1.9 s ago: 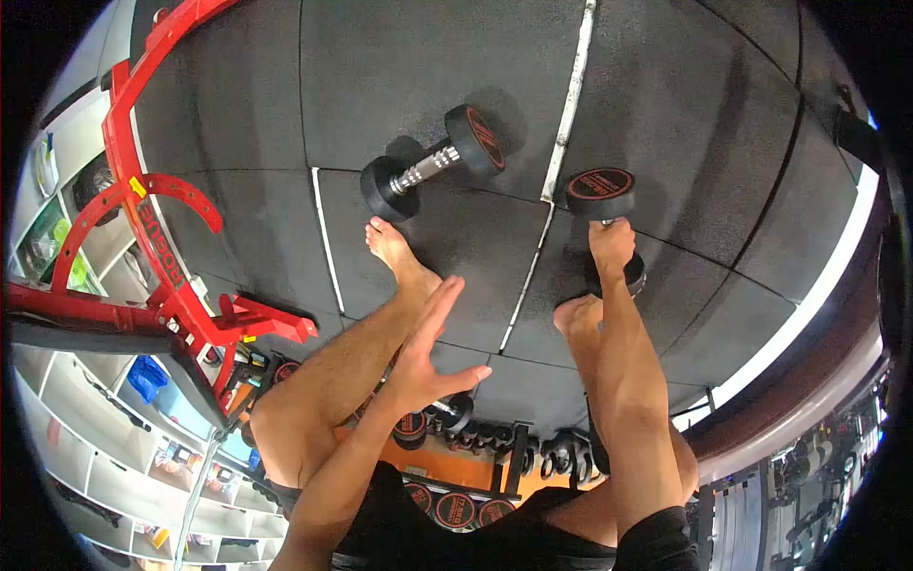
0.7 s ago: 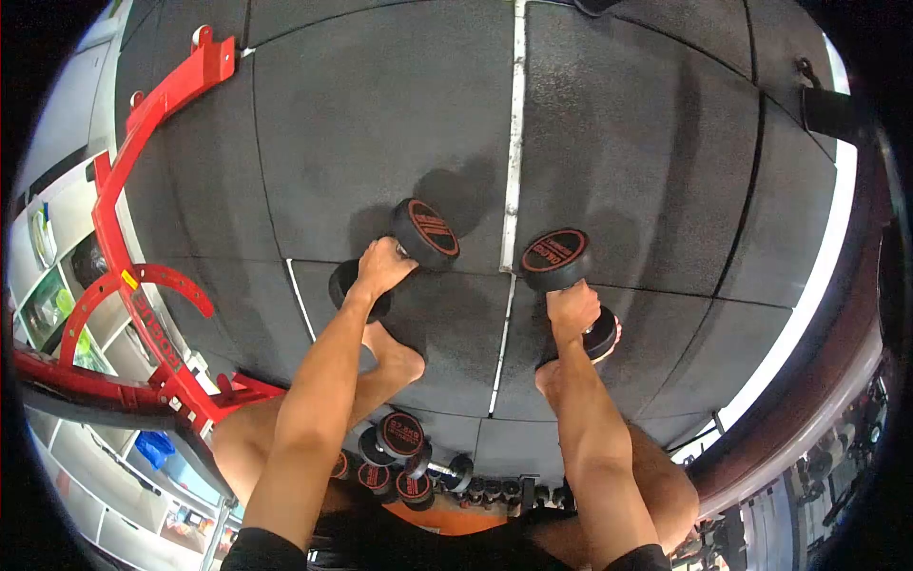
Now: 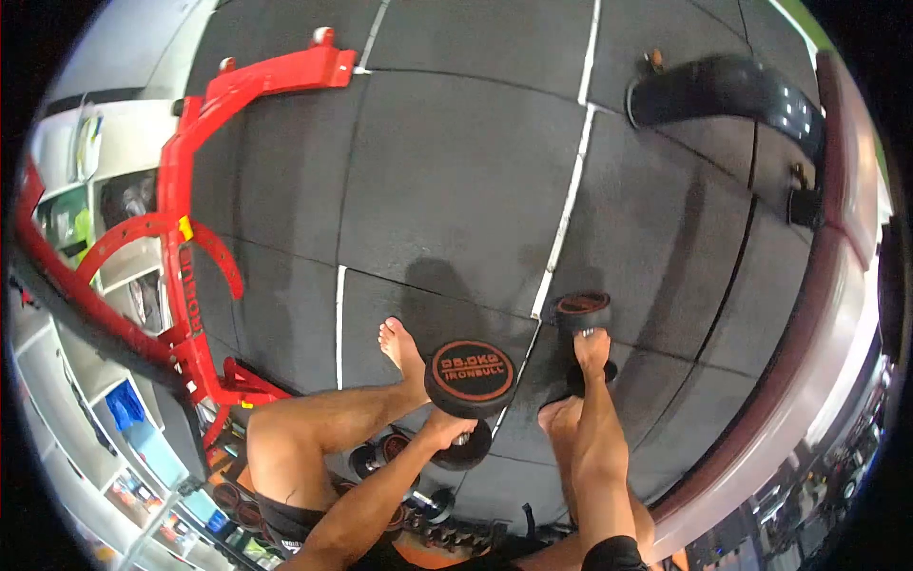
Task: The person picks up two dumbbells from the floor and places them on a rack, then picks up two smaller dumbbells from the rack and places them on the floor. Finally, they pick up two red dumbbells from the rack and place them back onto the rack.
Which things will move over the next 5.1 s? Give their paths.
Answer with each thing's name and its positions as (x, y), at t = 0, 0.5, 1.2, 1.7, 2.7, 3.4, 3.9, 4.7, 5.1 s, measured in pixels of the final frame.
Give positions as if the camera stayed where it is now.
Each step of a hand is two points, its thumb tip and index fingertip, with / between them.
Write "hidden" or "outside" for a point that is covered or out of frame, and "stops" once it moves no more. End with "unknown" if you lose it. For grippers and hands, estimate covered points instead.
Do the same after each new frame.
black 5 kg dumbbell: (464, 410) (422, 541) hidden hidden hidden hidden hidden outside outside
black 5 kg dumbbell: (588, 344) (555, 459) hidden hidden hidden hidden hidden outside outside
left hand: (481, 411)/(469, 420) (458, 509)/(441, 522) unknown
right hand: (579, 331)/(586, 334) (553, 440)/(556, 447) unknown

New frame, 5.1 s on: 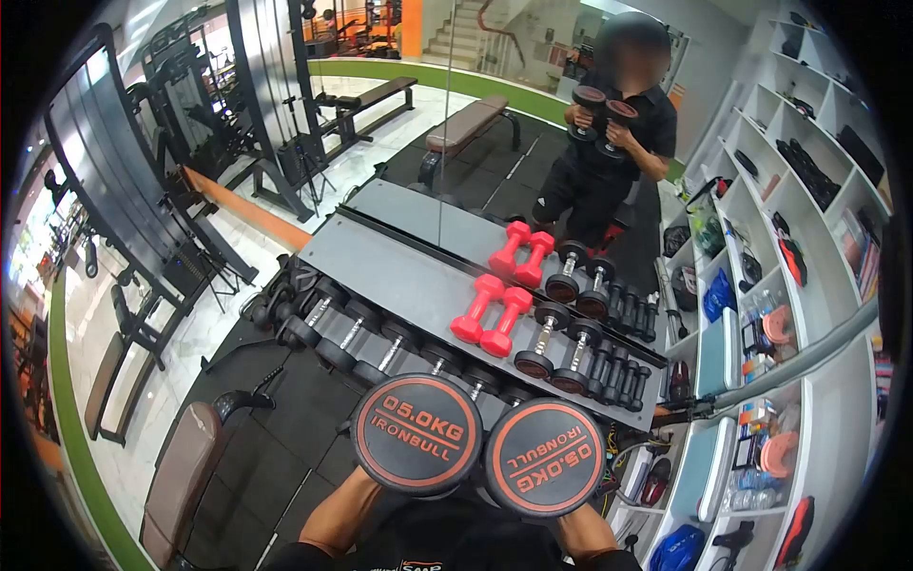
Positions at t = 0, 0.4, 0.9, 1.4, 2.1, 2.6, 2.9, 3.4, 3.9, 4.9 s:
black 5 kg dumbbell: (418, 444) (402, 398) (366, 325) (369, 286) (386, 267) (401, 266) (406, 267) (412, 272) stops
black 5 kg dumbbell: (539, 463) (512, 405) (451, 333) (439, 311) (434, 276) (439, 271) (443, 274) (447, 279) stops
left hand: (433, 428)/(443, 420) (415, 380)/(423, 372) (377, 310)/(386, 304) (373, 283)/(376, 280) (402, 261)/(395, 261) (415, 258)/(408, 258) (419, 261)/(412, 262) (425, 267)/(419, 268) (426, 268)/(420, 269) (420, 267)/(417, 275)
right hand: (512, 456)/(514, 449) (486, 406)/(487, 396) (432, 338)/(433, 326) (426, 324)/(428, 311) (423, 270)/(428, 280) (432, 264)/(437, 269) (437, 268)/(439, 273) (442, 273)/(445, 278) (443, 276)/(445, 280) (446, 282)/(445, 284)

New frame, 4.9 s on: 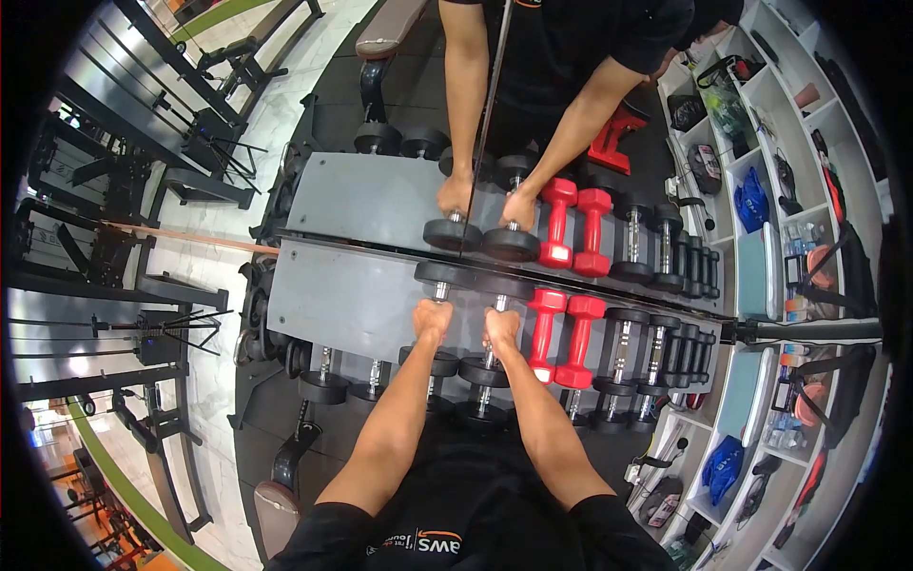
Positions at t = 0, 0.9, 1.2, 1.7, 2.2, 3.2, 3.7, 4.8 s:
left hand: (445, 307)/(444, 317) (446, 304)/(424, 300) (453, 328)/(426, 315) (451, 373)/(427, 351) (485, 436)/(454, 421) outside/(449, 570) outside outside
right hand: (487, 313)/(490, 322) (484, 308)/(484, 319) (482, 311)/(488, 316) (545, 366)/(545, 347) (566, 446)/(564, 407) (504, 528)/(476, 514) (482, 559)/(454, 537) outside/(413, 555)

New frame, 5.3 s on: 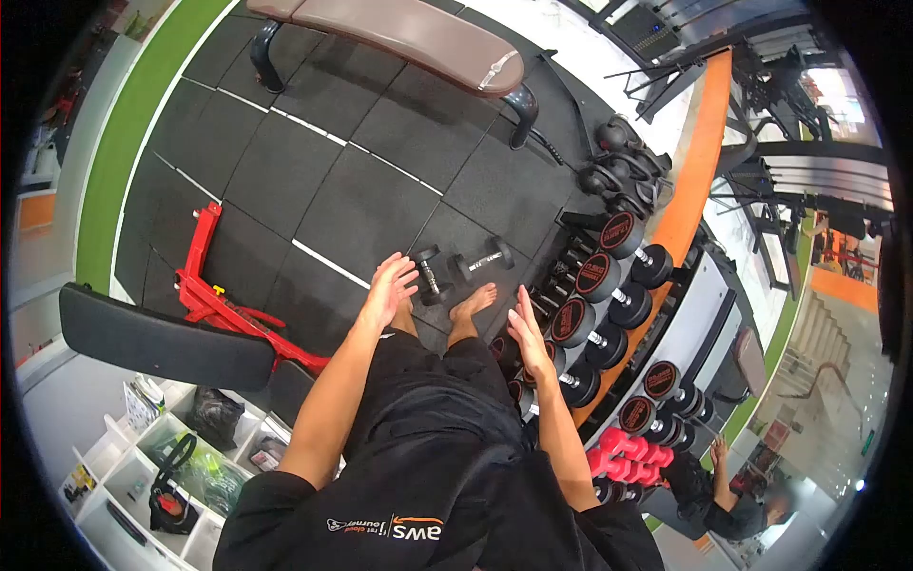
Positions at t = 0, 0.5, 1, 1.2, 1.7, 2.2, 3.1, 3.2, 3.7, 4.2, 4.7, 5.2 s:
black 7.5 kg dumbbell: (428, 276) (428, 276) (428, 276) (428, 276) (428, 276) (429, 275) (428, 269) (426, 261) (445, 221) (445, 225) (434, 229) (451, 223)
black 7.5 kg dumbbell: (482, 261) (482, 261) (482, 261) (482, 261) (482, 261) (481, 264) (484, 263) (484, 263) (484, 264) (481, 266) (470, 276) (481, 266)
left hand: (402, 260)/(401, 255) (437, 273)/(426, 270) (429, 259)/(426, 263) (429, 256)/(427, 261) (426, 255)/(422, 262) (434, 263)/(427, 267) (437, 255)/(434, 262) (437, 249)/(433, 254) (458, 218)/(455, 218) (459, 217)/(457, 221) (448, 219)/(447, 222) (469, 219)/(464, 227)

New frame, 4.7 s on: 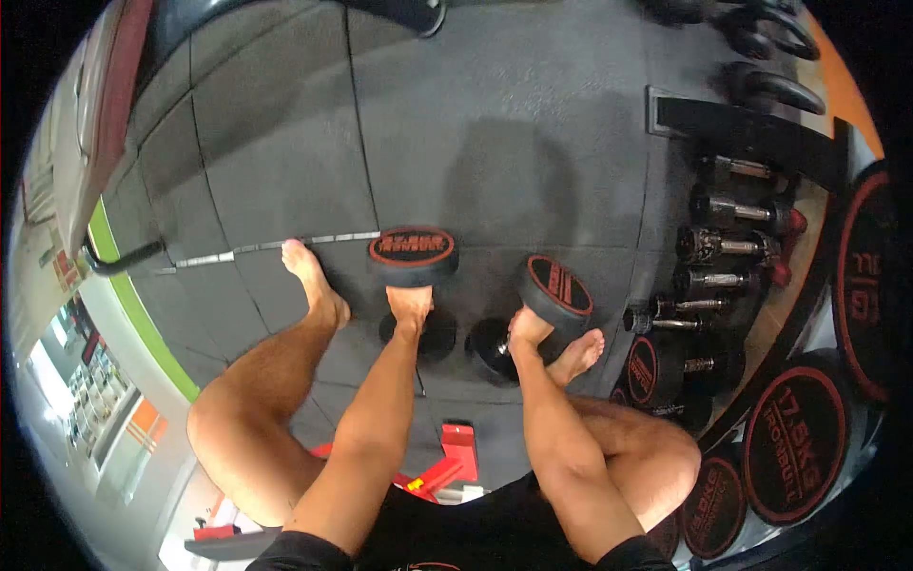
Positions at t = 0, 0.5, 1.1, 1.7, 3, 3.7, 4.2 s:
black 7.5 kg dumbbell: (415, 295) (422, 297) (374, 353) (258, 556) hidden hidden hidden
black 7.5 kg dumbbell: (529, 323) (533, 325) (527, 325) (455, 560) hidden hidden hidden
left hand: (421, 271)/(425, 272) (442, 274)/(448, 288) (400, 336)/(378, 350) (297, 556)/(263, 556) unknown
right hand: (534, 292)/(532, 300) (534, 303)/(528, 305) (516, 300)/(525, 321) (430, 551)/(458, 570) unknown

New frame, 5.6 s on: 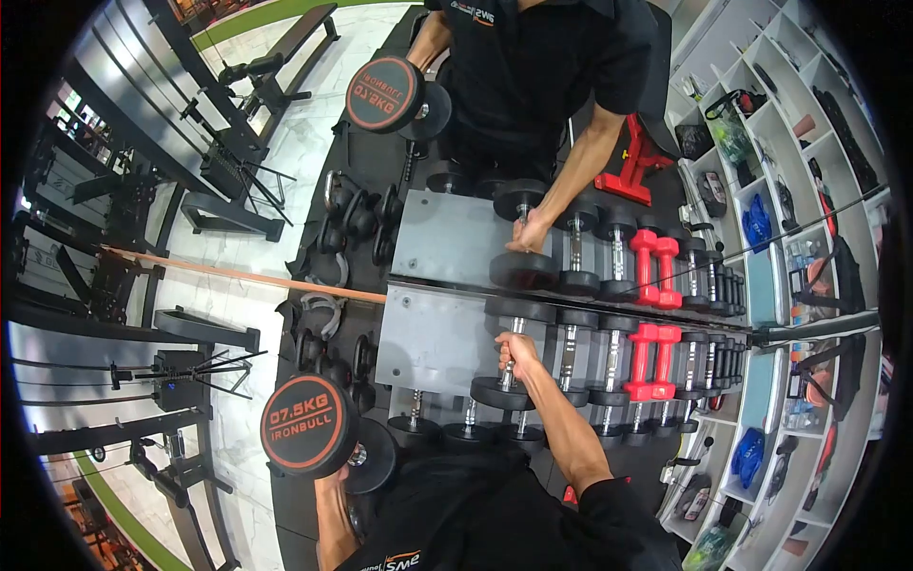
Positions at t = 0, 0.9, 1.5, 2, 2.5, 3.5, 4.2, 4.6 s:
black 7.5 kg dumbbell: (335, 440) (419, 368) (441, 345) (440, 344) stops
left hand: (333, 435)/(337, 435) (434, 360)/(421, 367) (457, 336)/(444, 340) (456, 333)/(448, 337) (456, 328)/(448, 331) (445, 326)/(446, 332) (447, 329)/(446, 332) (442, 328)/(440, 329)

